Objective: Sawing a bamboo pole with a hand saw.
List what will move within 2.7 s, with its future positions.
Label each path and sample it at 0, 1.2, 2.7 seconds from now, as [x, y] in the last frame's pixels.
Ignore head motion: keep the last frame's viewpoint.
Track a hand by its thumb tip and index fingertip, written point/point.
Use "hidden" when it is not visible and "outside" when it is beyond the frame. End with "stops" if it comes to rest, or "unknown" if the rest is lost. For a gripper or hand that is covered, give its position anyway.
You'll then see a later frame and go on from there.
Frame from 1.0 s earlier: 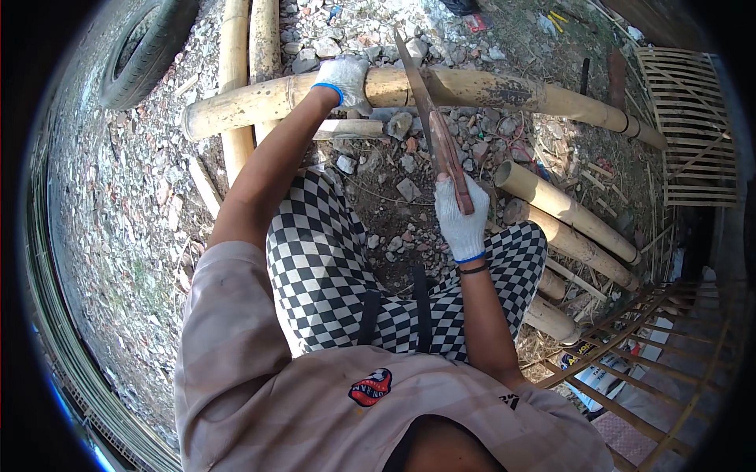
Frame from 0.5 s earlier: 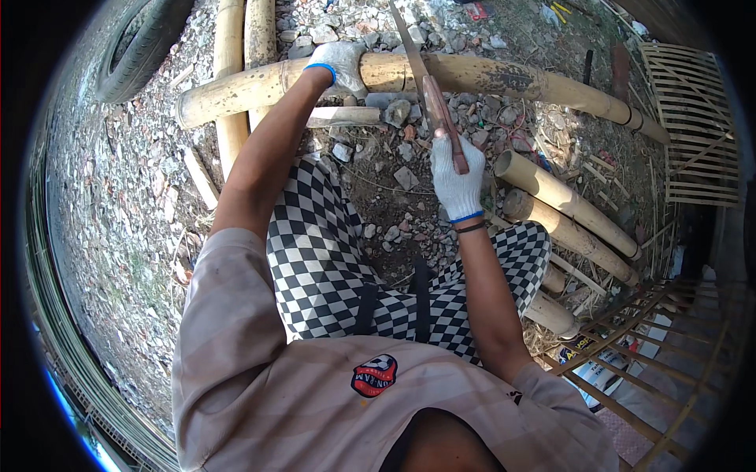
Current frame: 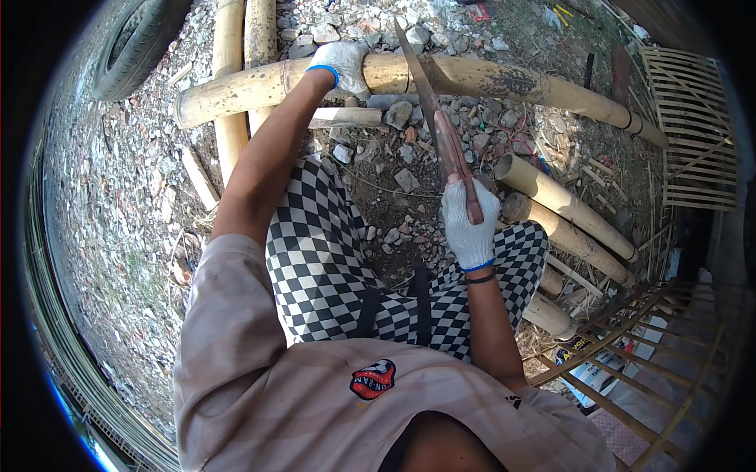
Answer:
hand saw with wooden handle: [439, 118] [427, 122] [517, 140]
thick bamboo pole end section: [291, 81] [280, 85] [293, 29]
left hand: [365, 90]/[367, 54] [354, 92]/[357, 57] outside
right hand: [449, 170]/[446, 187] [436, 156]/[429, 162] [520, 179]/[509, 187]

